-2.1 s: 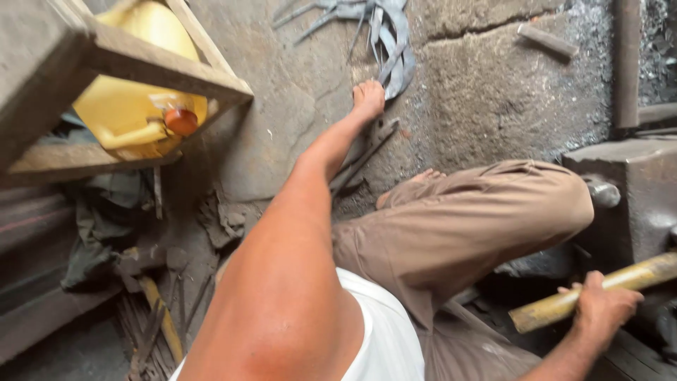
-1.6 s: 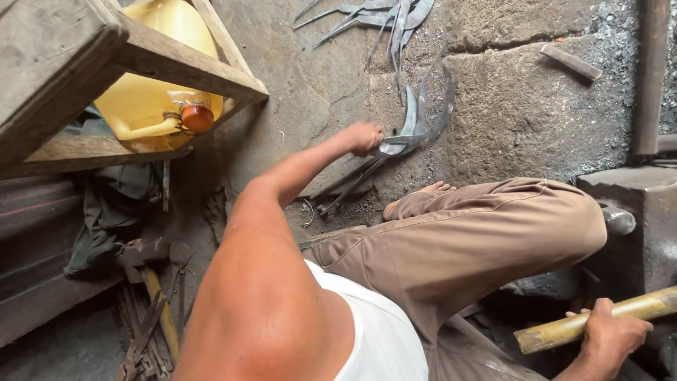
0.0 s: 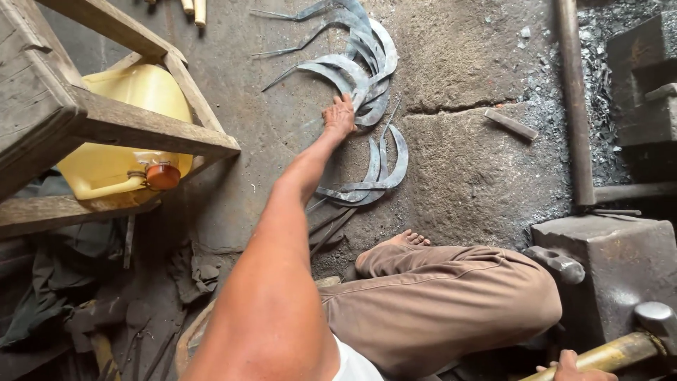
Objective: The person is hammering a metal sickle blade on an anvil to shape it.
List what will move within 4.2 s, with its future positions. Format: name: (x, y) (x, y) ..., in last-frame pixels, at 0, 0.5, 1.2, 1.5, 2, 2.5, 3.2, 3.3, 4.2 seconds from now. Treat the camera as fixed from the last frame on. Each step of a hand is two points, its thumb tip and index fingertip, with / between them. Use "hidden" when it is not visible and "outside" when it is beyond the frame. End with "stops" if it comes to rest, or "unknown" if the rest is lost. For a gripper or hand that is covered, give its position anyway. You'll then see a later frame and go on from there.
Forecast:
wooden-handled hammer: hidden hidden (610, 373) (603, 376) (573, 343) (547, 360) outside outside (654, 362)
curved steel sickle blade: hidden hidden hidden hidden (426, 139) (612, 261) (592, 262) (590, 266) (585, 294)
large bunch of sickle blades: (358, 79) (366, 125) (395, 185) stops
few dark sickle blades: (347, 19) (347, 19) (367, 47) (372, 70) (378, 141) stops
left hand: (358, 123)/(344, 100) (344, 153)/(348, 132) (326, 62)/(321, 28) (328, 88)/(322, 83) (379, 175)/(381, 165) (595, 293)/(592, 301) (540, 281)/(519, 294) (539, 284)/(517, 297) (530, 296)/(504, 299)

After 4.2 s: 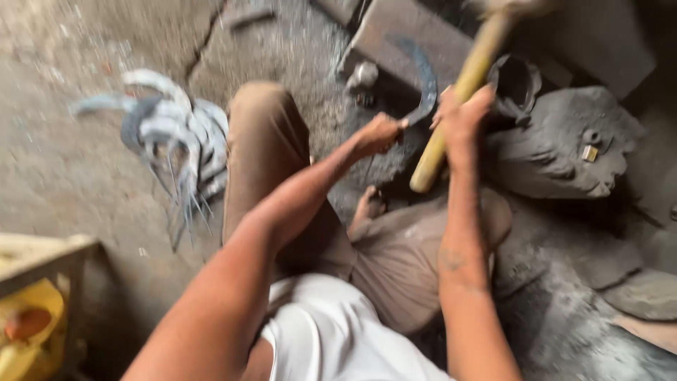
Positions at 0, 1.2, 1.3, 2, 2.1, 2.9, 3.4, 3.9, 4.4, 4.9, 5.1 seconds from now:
wooden-handled hammer: (469, 79) (445, 108) (445, 108) (445, 108) (438, 108) (518, 78) (428, 116) (476, 103) (445, 107) (455, 97) (476, 99)
curved steel sickle blade: (427, 85) (401, 31) (404, 32) (370, 69) (366, 76) (372, 74) (376, 72) (383, 87) (380, 87) (377, 88) (377, 93)
left hand: (408, 121)/(399, 140) (403, 91)/(413, 81) (404, 91)/(413, 81) (371, 86)/(378, 93) (368, 98)/(371, 102) (369, 93)/(372, 103) (356, 103)/(367, 85) (368, 101)/(364, 100) (368, 96)/(361, 102) (362, 103)/(363, 104) (363, 107)/(359, 111)
right hand: (447, 87)/(464, 87) (416, 94)/(430, 88) (403, 107)/(410, 96) (456, 104)/(470, 105) (426, 111)/(435, 116) (457, 87)/(475, 89) (413, 132)/(423, 131) (457, 98)/(475, 101) (423, 114)/(431, 113) (433, 109)/(442, 101) (449, 100)/(461, 95)

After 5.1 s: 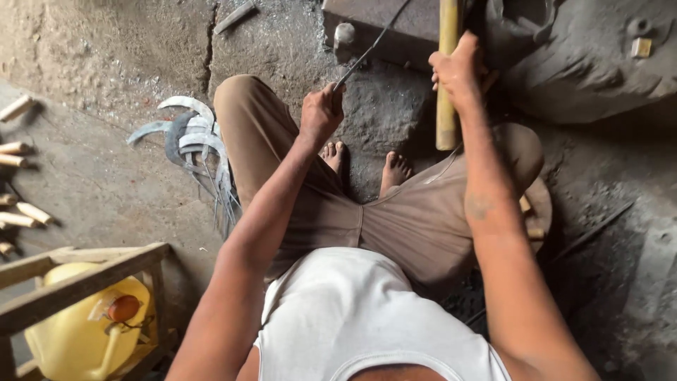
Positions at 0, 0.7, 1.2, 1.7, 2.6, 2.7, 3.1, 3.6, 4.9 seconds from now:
wooden-handled hammer: (449, 48) (457, 47) stops
curved steel sickle blade: (351, 70) (335, 67) (330, 63) (328, 69) (451, 129) (455, 146) (459, 153) (459, 156) (381, 66)
short wooden sickle handle: hidden hidden hidden hidden outside outside outside outside (488, 35)
left hand: (340, 89)/(338, 94) (331, 90)/(340, 88) (323, 71)/(338, 83) (325, 77)/(336, 88) (407, 146)/(422, 165) (411, 160)/(425, 178) (410, 174)/(417, 189) (415, 180)/(412, 192) (371, 58)/(366, 51)

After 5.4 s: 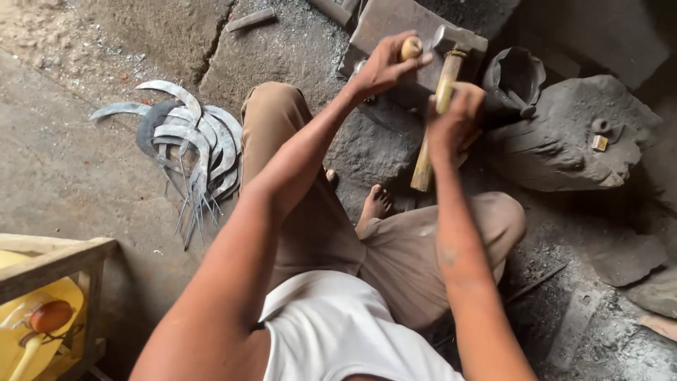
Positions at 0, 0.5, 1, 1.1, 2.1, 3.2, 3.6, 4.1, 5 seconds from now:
wooden-handled hammer: (441, 106) (448, 106) (534, 101) (463, 103) (444, 152) (444, 115) (463, 136) (533, 96) (595, 71)
curved steel sickle blade: (386, 72) (381, 84) (376, 94) (375, 96) hidden hidden hidden hidden (364, 182)
short wooden sickle handle: (409, 50) (390, 58) (391, 66) (394, 64) (402, 93) (410, 84) (411, 77) (411, 75) (407, 80)
left hand: (429, 64)/(419, 60) (414, 61)/(395, 73) (410, 60)/(396, 72) (412, 64)/(400, 75) (426, 97)/(410, 105) (414, 88)/(400, 94) (433, 81)/(419, 93) (431, 78)/(421, 87) (405, 89)/(400, 109)
right hand: (424, 91)/(435, 90) (459, 70)/(448, 73) (502, 80)/(516, 64) (448, 91)/(463, 88) (432, 126)/(438, 133) (442, 88)/(442, 113) (473, 103)/(461, 127) (493, 79)/(487, 107) (663, 20)/(603, 36)

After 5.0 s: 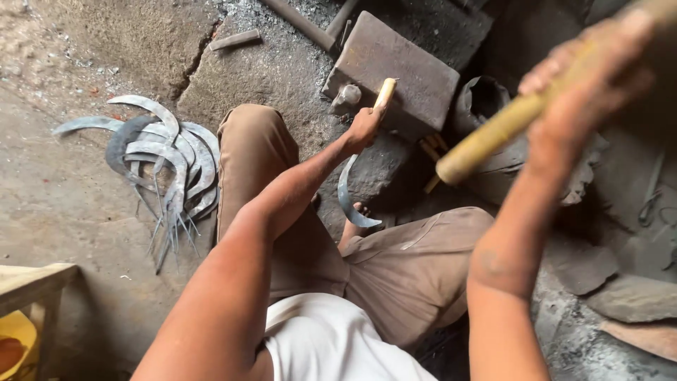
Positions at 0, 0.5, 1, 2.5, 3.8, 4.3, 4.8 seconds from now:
wooden-handled hammer: (555, 93) (438, 115) (419, 139) (481, 93) (431, 120) (428, 111) (433, 107)
curved steel sickle blade: (345, 193) (346, 197) (341, 192) (401, 80) (383, 95) (378, 96) (378, 100)
short wooden sickle handle: (385, 95) (385, 99) (387, 96) (304, 47) (304, 46) (300, 42) (297, 37)
left hand: (383, 104)/(378, 122) (386, 100)/(381, 121) (386, 102)/(380, 124) (340, 49)/(332, 50) (329, 49)/(333, 48) (325, 41)/(325, 48) (323, 45)/(327, 46)
right hand: (609, 52)/(560, 63) (443, 87)/(430, 106) (420, 106)/(414, 128) (472, 69)/(461, 88) (433, 85)/(446, 92) (432, 85)/(442, 81) (425, 90)/(435, 94)

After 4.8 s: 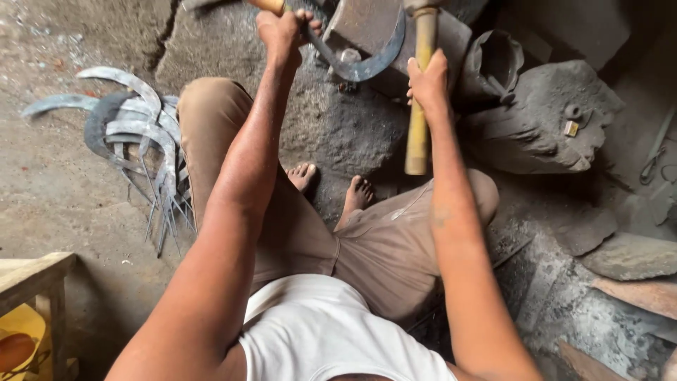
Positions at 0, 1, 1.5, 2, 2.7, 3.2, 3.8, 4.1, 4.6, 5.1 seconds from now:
wooden-handled hammer: (423, 74) (428, 113) (437, 113) (418, 112) (410, 78) (419, 102) (435, 77) (404, 70) (417, 90) (395, 109)
curved steel sickle blade: (363, 70) (107, 104) hidden hidden hidden hidden hidden hidden hidden hidden
short wooden sickle handle: (267, 3) (39, 66) hidden hidden hidden hidden hidden hidden hidden hidden
curved steel sickle blade: hidden hidden hidden (143, 114) (117, 132) (183, 56) (355, 39) (366, 46) (366, 48) (358, 28)
left hand: (297, 10)/(301, 11) (92, 74)/(75, 75) outside (166, 167)/(143, 165) (123, 169)/(122, 174) (162, 119)/(172, 122) (334, 86)/(342, 104) (339, 93)/(344, 114) (340, 87)/(344, 108) (340, 95)/(328, 108)
right hand: (413, 55)/(424, 59) (410, 108)/(436, 116) (418, 110)/(440, 116) (400, 111)/(410, 117) (436, 114)/(416, 119) (427, 112)/(407, 116) (406, 85)/(429, 83) (377, 85)/(393, 80) (396, 104)/(411, 105) (375, 120)/(382, 121)

